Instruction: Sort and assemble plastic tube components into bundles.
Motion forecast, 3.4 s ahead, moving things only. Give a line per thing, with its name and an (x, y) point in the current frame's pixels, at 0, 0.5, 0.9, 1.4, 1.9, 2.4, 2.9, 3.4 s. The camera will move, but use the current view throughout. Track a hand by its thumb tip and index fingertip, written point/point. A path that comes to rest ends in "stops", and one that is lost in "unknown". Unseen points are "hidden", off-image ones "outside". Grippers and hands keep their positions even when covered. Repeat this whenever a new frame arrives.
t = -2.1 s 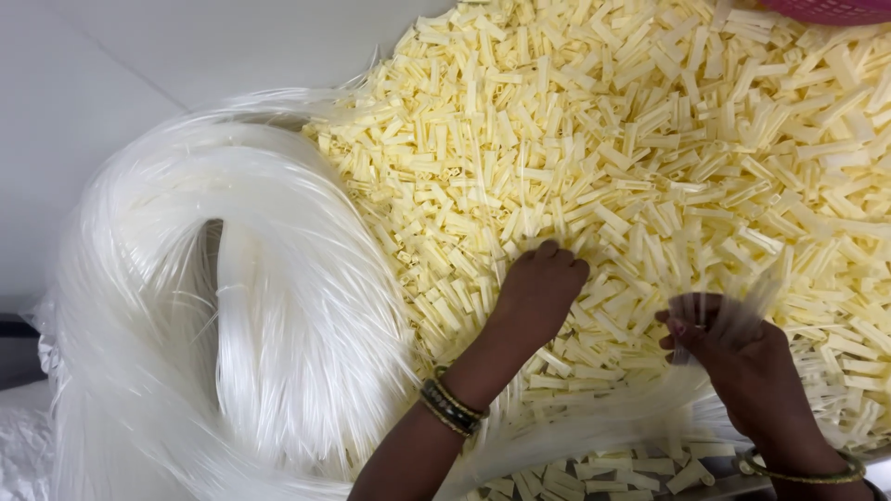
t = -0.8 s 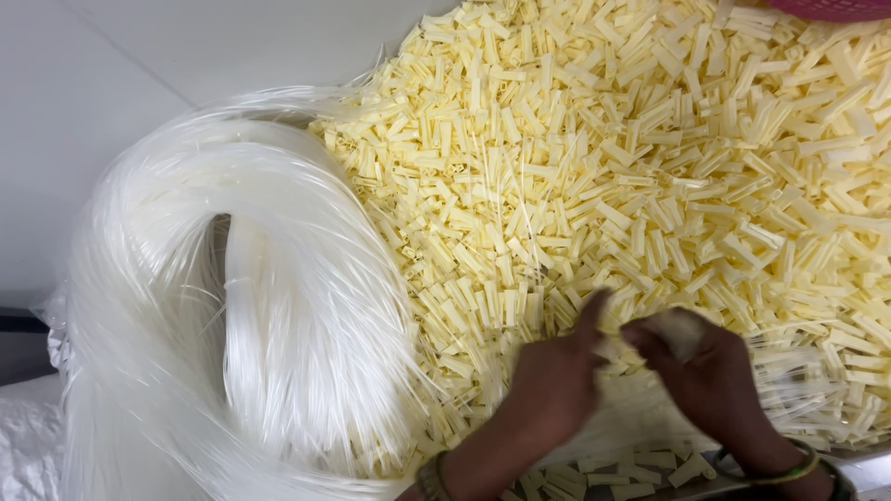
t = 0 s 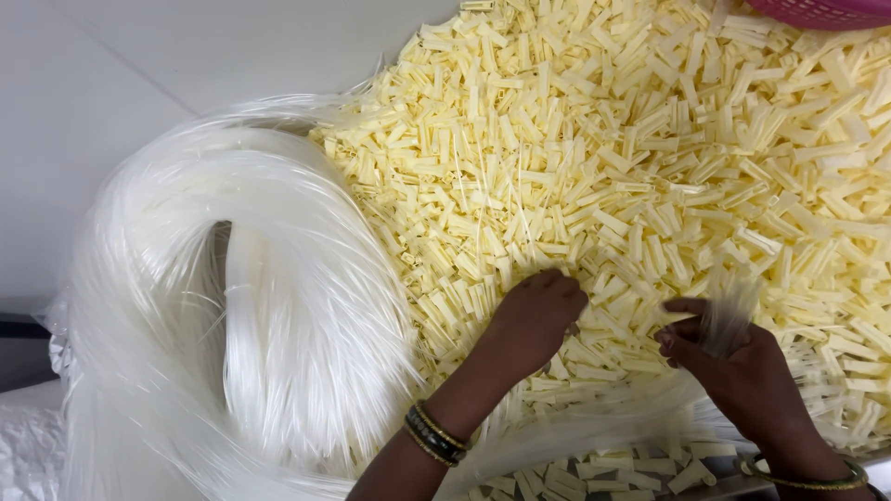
bundle of white strands with yellow tubes: (727, 317) (714, 360) (726, 385) (713, 379) (694, 343) (711, 293) (711, 339) (702, 362)
small yellow plastic tube: hidden (573, 323) (559, 307) (570, 307) (621, 341) hidden hidden hidden
left hand: (562, 320)/(572, 309) (581, 325)/(563, 297) (562, 312)/(541, 302) (565, 309)/(550, 298) (612, 359)/(595, 284) (531, 312)/(530, 298) (566, 323)/(558, 301) (556, 309)/(551, 295)
right hand: (672, 340)/(670, 315) (649, 369)/(652, 360) (658, 383)/(659, 368) (655, 381)/(653, 366) (645, 343)/(640, 322) (688, 307)/(687, 282) (656, 354)/(654, 343) (644, 367)/(644, 354)

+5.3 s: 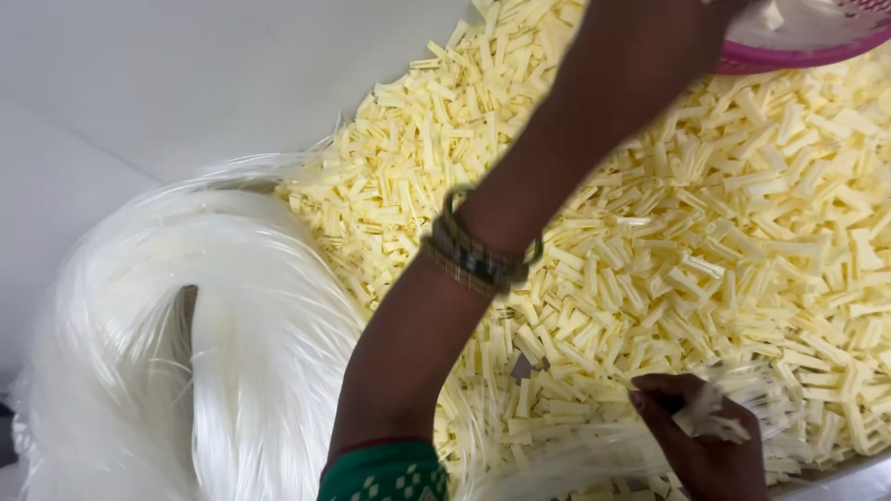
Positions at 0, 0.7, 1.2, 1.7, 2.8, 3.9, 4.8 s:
bundle of white strands with yellow tubes: (707, 413) (668, 384) (660, 401) (634, 391) (682, 364) (689, 377) (671, 410)
small yellow plastic tube: hidden (536, 369) (512, 351) (564, 382) hidden hidden hidden
right hand: (639, 401)/(640, 388) (621, 397)/(617, 374) (606, 410)/(608, 397) (595, 401)/(599, 385) (629, 384)/(625, 364) (633, 390)/(629, 369) (614, 407)/(615, 392)

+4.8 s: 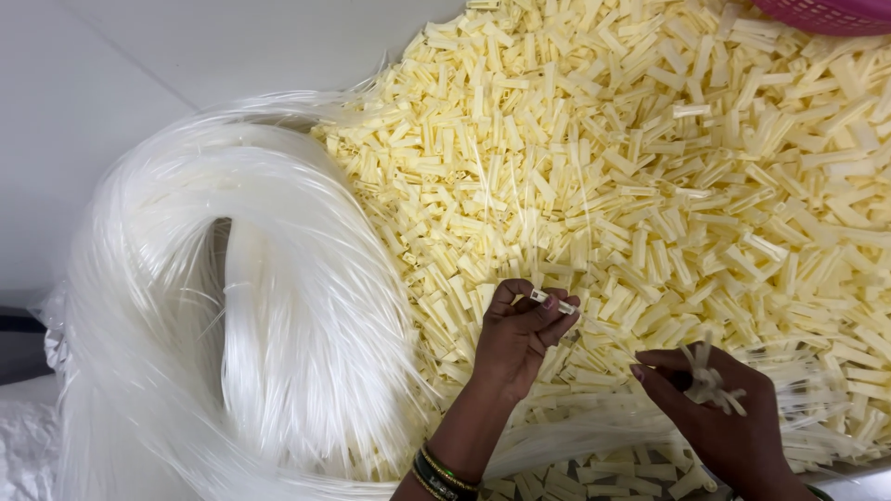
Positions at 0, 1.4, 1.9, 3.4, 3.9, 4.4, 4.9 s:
bundle of white strands with yellow tubes: (707, 383) (698, 337) (696, 286) (651, 344) (705, 306) (689, 357) (699, 385)
small yellow plastic tube: (553, 302) (589, 335) hidden hidden hidden hidden hidden
left hand: (552, 301)/(537, 293) (595, 346)/(582, 313) (497, 302)/(512, 262) (567, 360)/(564, 275) (570, 318)/(555, 310) (555, 313)/(555, 292) (543, 307)/(528, 306)
right hand: (645, 376)/(646, 361) (628, 345)/(625, 330) (666, 301)/(659, 283) (615, 344)/(616, 323) (667, 317)/(662, 296) (641, 363)/(633, 345) (632, 380)/(631, 367)

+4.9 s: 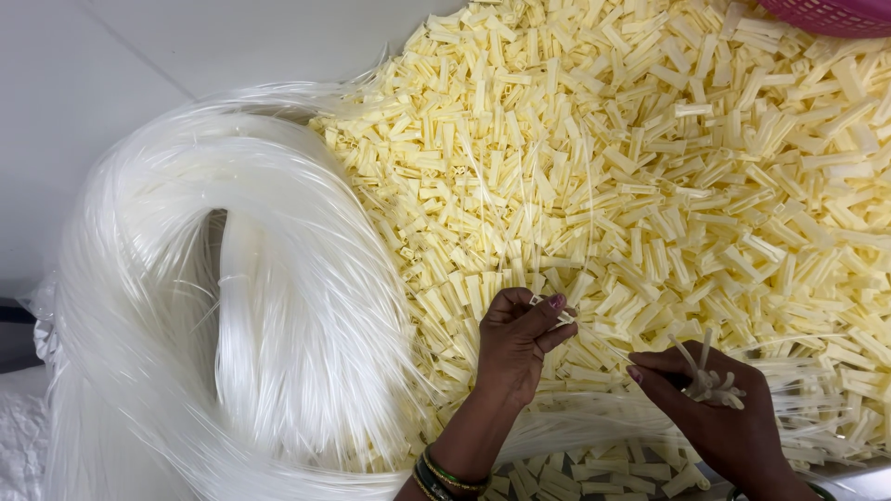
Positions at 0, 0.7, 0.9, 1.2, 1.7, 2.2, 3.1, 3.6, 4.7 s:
bundle of white strands with yellow tubes: (709, 384) (755, 318) (728, 300) (727, 328) (719, 383) (703, 354) (742, 344) (722, 396) (650, 347)
small yellow plastic tube: hidden hidden hidden (580, 336) (553, 305) (601, 337) hidden hidden hidden
small yellow plastic tube: hidden hidden hidden hidden hidden hidden (570, 335) (546, 309) hidden
left hand: (553, 302)/(537, 300) (481, 300)/(474, 264) (526, 309)/(533, 287) (576, 348)/(582, 335) (552, 306)/(536, 296) (617, 357)/(590, 285) (556, 351)/(555, 339) (542, 310)/(529, 298) (588, 386)/(580, 285)
right hand: (641, 378)/(640, 364) (684, 315)/(673, 311) (691, 310)/(688, 296) (689, 345)/(682, 326) (650, 381)/(651, 370) (646, 362)/(643, 339) (674, 351)/(669, 335) (642, 379)/(647, 372) (617, 363)/(615, 348)

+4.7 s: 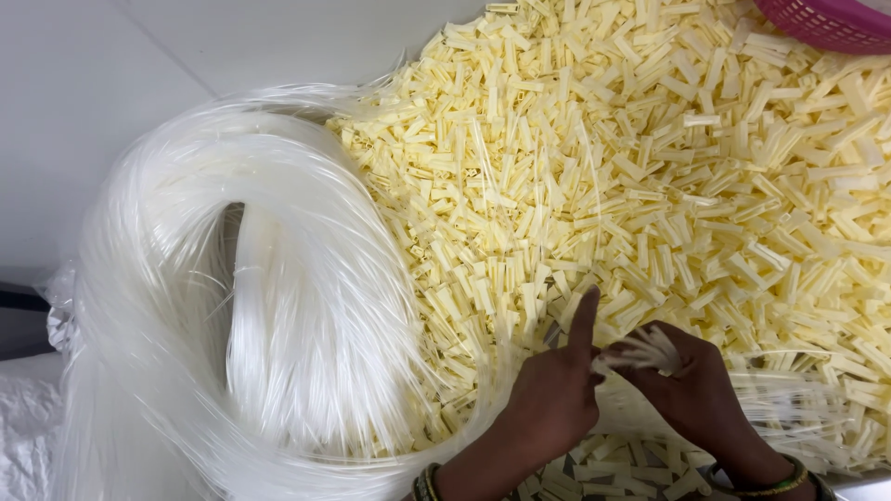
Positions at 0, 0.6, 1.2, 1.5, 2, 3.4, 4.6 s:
bundle of white strands with yellow tubes: (651, 352) (704, 305) (739, 298) (723, 299) (725, 351) (704, 352) (725, 339)
small yellow plastic tube: hidden hidden hidden hidden (562, 301) (615, 337) hidden
left hand: (590, 390)/(583, 290) (560, 347)/(569, 292) (474, 276)/(465, 251) (582, 318)/(590, 302) (575, 312)/(553, 285) (623, 344)/(588, 294) (495, 247)/(498, 224)
right hand: (619, 368)/(617, 353) (645, 311)/(637, 310) (707, 293)/(711, 278) (694, 321)/(691, 300) (668, 368)/(663, 352) (653, 363)/(651, 349) (669, 344)/(659, 324)

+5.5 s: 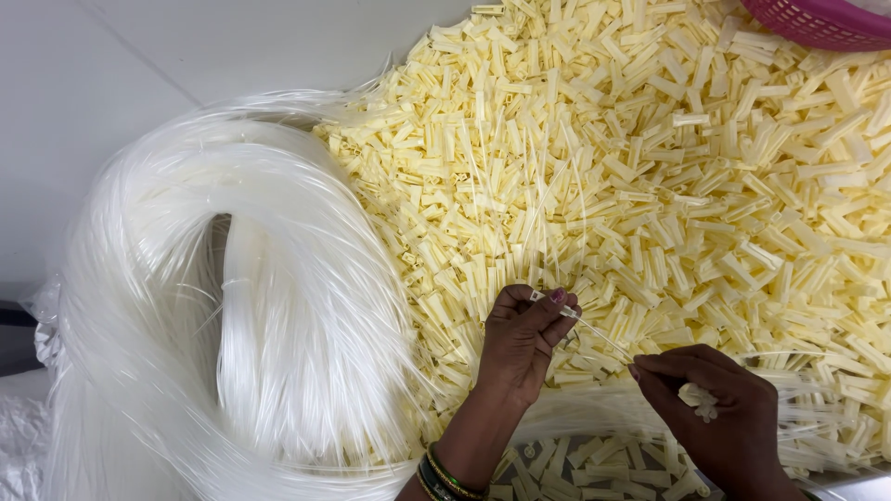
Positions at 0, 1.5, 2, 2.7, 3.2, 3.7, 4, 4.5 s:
bundle of white strands with yellow tubes: (699, 401) (729, 352) (724, 372) (733, 296) (730, 331) (736, 376) (715, 368) (709, 358)
small yellow plastic tube: hidden (572, 275) (587, 301) hidden hidden hidden hidden hidden
small yellow plastic tube: hidden hidden hidden hidden (583, 276) (572, 289) (604, 315) (597, 315)
left hand: (555, 298)/(537, 296) (578, 283)/(557, 264) (589, 301)/(572, 295) (512, 284)/(513, 243) (598, 288)/(583, 274) (569, 287)/(556, 283) (599, 311)/(584, 294) (600, 317)/(578, 301)
right hand: (643, 378)/(642, 358) (664, 352)/(662, 335) (652, 357)/(657, 344) (695, 300)/(694, 286) (674, 336)/(667, 319) (664, 363)/(669, 350) (657, 360)/(666, 351) (660, 363)/(656, 349)

